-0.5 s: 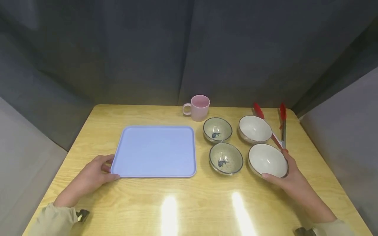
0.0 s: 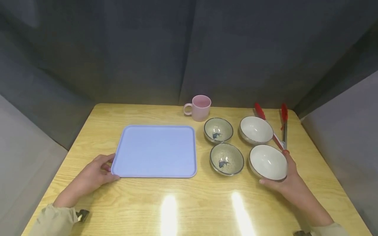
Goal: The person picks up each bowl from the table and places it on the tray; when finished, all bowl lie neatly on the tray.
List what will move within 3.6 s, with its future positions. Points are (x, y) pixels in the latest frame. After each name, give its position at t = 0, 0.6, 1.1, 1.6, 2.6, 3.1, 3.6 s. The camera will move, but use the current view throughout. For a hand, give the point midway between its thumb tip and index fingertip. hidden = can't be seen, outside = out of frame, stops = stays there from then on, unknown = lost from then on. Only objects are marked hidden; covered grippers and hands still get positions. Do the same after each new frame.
white bowl with dark rim: (268, 163) (269, 163) (270, 164) (269, 164) (269, 157) (256, 146) (237, 139)
right hand: (278, 163) (277, 163) (278, 163) (277, 162) (276, 156) (265, 147) (247, 139)

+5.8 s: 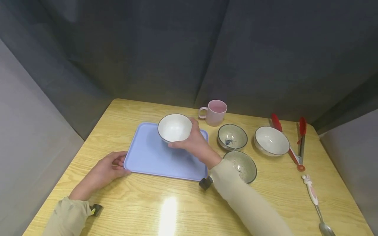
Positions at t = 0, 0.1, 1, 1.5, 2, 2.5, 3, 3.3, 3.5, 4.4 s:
white bowl with dark rim: (175, 129) (171, 128) (154, 126) stops
right hand: (185, 130) (181, 129) (165, 126) (166, 127) (166, 127) (166, 127) (167, 127) (168, 127) (168, 127) (176, 120)

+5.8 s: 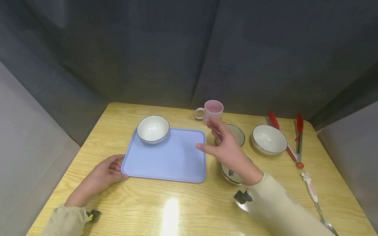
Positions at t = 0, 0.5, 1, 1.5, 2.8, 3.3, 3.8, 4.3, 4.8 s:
right hand: (208, 131) (235, 133) (270, 131) (281, 134) (278, 142) (278, 142) (274, 142) (276, 142) (277, 142)

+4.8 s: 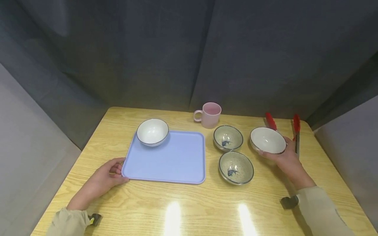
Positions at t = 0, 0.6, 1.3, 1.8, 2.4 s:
white bowl with dark rim: (268, 141) (268, 141) (268, 137) (262, 134) (249, 130)
right hand: (275, 142) (275, 142) (275, 139) (271, 135) (258, 131)

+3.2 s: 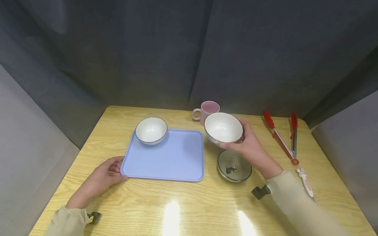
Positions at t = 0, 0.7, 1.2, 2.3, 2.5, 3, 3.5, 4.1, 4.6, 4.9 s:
white bowl with dark rim: hidden (206, 129) (196, 127) (185, 129) (185, 130) (184, 131) stops

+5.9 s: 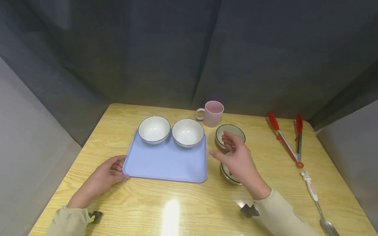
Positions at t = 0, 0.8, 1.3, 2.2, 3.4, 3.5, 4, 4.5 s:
right hand: (223, 140) (250, 155) (247, 163) (245, 167) stops

